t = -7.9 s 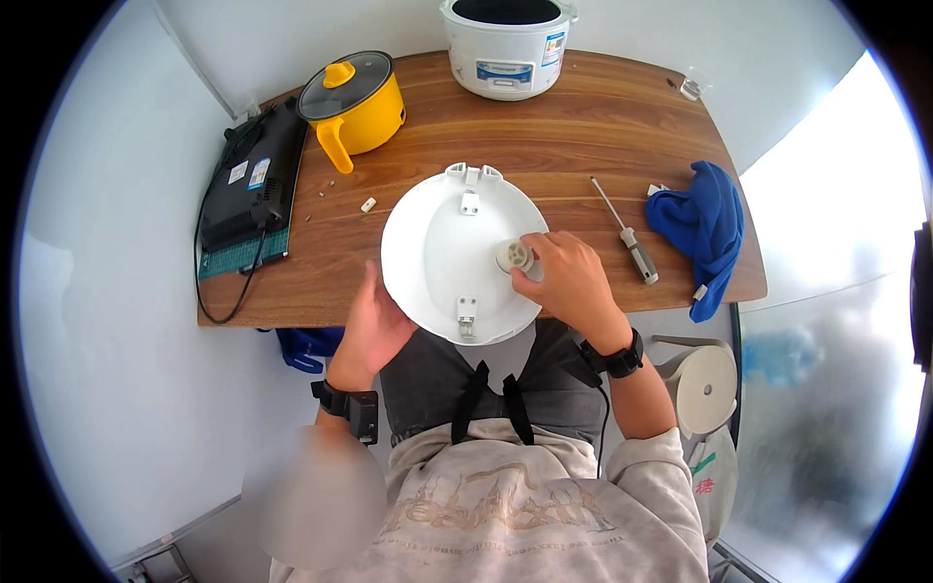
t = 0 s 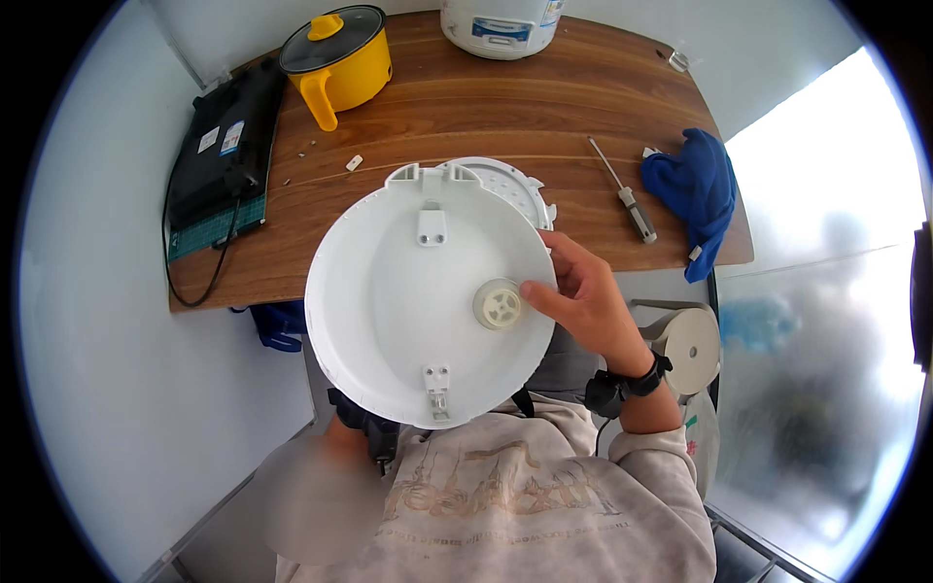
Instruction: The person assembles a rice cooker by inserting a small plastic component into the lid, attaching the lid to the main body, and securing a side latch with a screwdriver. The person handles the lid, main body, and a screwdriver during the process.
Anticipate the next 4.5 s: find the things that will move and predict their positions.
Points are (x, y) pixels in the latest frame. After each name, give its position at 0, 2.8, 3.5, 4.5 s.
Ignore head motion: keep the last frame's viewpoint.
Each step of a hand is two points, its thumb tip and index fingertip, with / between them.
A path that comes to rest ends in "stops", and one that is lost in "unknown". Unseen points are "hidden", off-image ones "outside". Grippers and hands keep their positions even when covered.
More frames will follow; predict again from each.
white outer rice cooker lid with handle: (430, 299) (354, 265) (493, 229) (484, 251)
right hand: (519, 290)/(518, 237) (540, 285)/(527, 257) (579, 295)/(568, 276) (599, 274)/(585, 253)

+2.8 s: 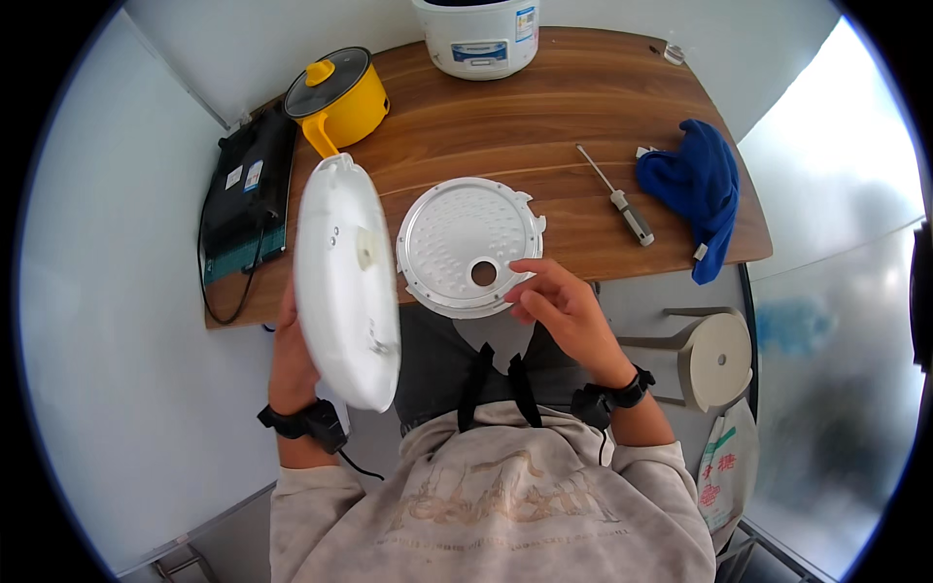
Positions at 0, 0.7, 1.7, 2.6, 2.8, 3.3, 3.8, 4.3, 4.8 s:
white outer rice cooker lid with handle: (347, 283) (475, 244) (464, 265) (417, 251) (441, 225) (464, 234) (472, 246) stops
left hand: (325, 292)/(321, 249) (462, 237)/(468, 195) (405, 282)/(434, 286) (380, 241)/(373, 204) (419, 224)/(416, 185) (455, 231)/(462, 198) (465, 238)/(469, 207) (467, 241)/(470, 202) (467, 331)/(479, 269)
right hand: (527, 295)/(514, 269) (571, 304)/(561, 285) (582, 280)/(571, 260) (438, 346)/(450, 314) (511, 311)/(509, 285) (566, 298)/(560, 283) (556, 304)/(551, 291) (530, 304)/(537, 287) (521, 294)/(532, 289)

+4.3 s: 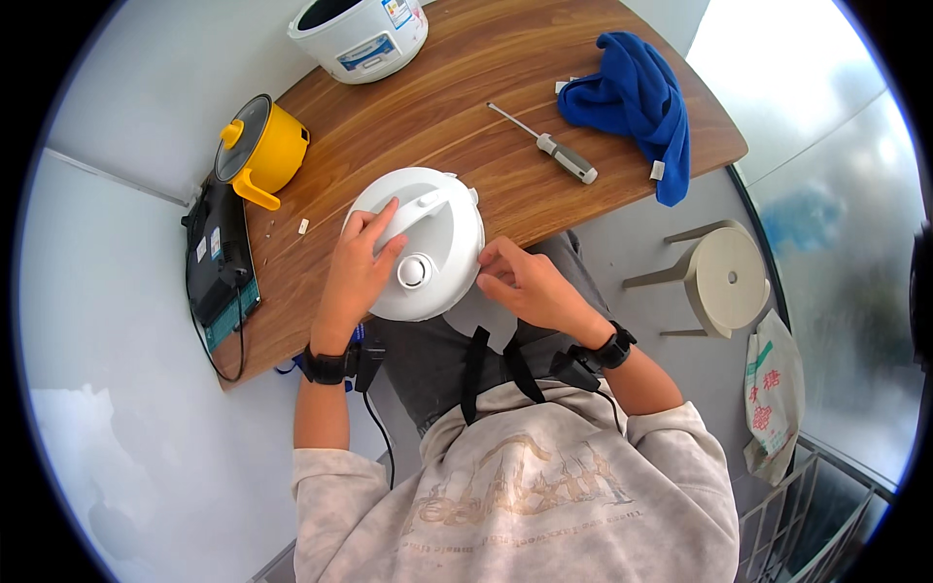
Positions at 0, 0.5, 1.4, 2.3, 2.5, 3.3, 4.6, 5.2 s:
white outer rice cooker lid with handle: (413, 243) (407, 244) (323, 195) (404, 241) (406, 242) (412, 248) (412, 250) (399, 249)
dimpled metal inner lid with white rim: (415, 244) (412, 246) (353, 209) (391, 241) (394, 242) (398, 249) (399, 253) (387, 262)
left hand: (404, 240)/(396, 201) (435, 326)/(419, 265) (313, 255)/(277, 222) (339, 267)/(342, 237) (349, 280)/(345, 240) (361, 275)/(357, 243) (375, 292)/(354, 249) (343, 288)/(333, 258)
right hand: (483, 283)/(488, 262) (475, 275)/(485, 266) (433, 244)/(442, 206) (463, 206)/(467, 168) (462, 207)/(469, 167) (471, 197)/(466, 150) (476, 187)/(469, 157) (478, 202)/(470, 170)

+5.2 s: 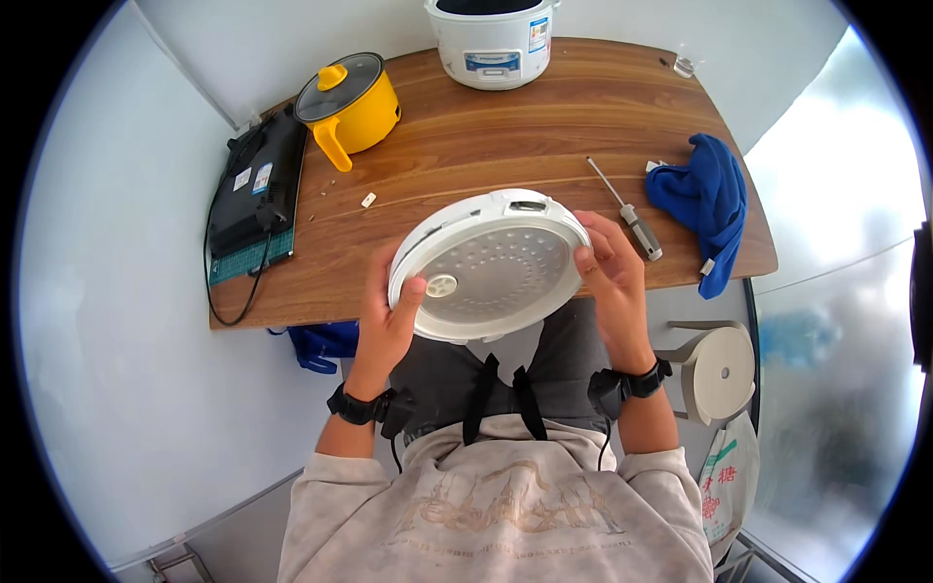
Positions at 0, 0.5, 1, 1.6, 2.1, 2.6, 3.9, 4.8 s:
white outer rice cooker lid with handle: (488, 261) (508, 293) (514, 309) (508, 288) (508, 293) (511, 298) (473, 313) (483, 310)
dimpled metal inner lid with white rim: (491, 271) (510, 329) (519, 345) (513, 307) (520, 309) (522, 322) (476, 323) (485, 313)
left hand: (420, 278)/(409, 244) (448, 328)/(415, 284) (462, 366)/(432, 304) (479, 332)/(476, 272) (487, 355)/(459, 264) (492, 382)/(455, 280) (462, 302)/(454, 260) (416, 259)/(444, 252)
right hand: (578, 246)/(573, 215) (590, 294)/(583, 227) (610, 302)/(594, 245) (582, 278)/(568, 238) (613, 258)/(588, 228) (615, 256)/(588, 224) (473, 270)/(470, 245) (500, 224)/(505, 181)

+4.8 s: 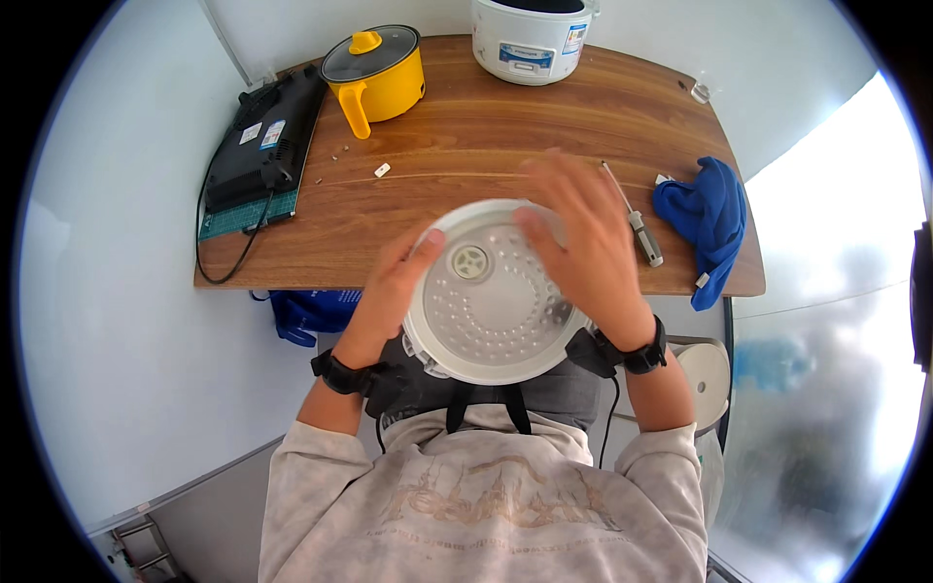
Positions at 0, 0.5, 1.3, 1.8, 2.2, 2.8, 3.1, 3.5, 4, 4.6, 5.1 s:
white outer rice cooker lid with handle: (493, 291) (491, 227) (498, 182) (501, 145) (508, 149) (508, 144) (503, 137) (498, 139) (502, 141) (501, 143) (498, 148)
dimpled metal inner lid with white rim: (494, 294) (490, 224) (500, 178) (501, 139) (508, 144) (508, 139) (503, 134) (499, 136) (503, 139) (503, 141) (501, 146)
left hand: (435, 232)/(458, 230) (398, 205)/(432, 199) (428, 143)/(453, 151) (436, 105)/(463, 115) (442, 111)/(466, 120) (443, 112)/(465, 120) (427, 104)/(449, 112) (426, 102)/(449, 106) (437, 104)/(457, 119) (440, 106)/(458, 112) (450, 113)/(457, 107)
right hand: (529, 207)/(540, 167) (594, 193)/(555, 196) (568, 131)/(548, 144) (565, 110)/(544, 116) (568, 118)/(551, 123) (569, 109)/(557, 112) (557, 117)/(568, 104) (565, 120)/(570, 112) (571, 123)/(576, 120) (570, 127)/(577, 127) (569, 136)/(580, 139)

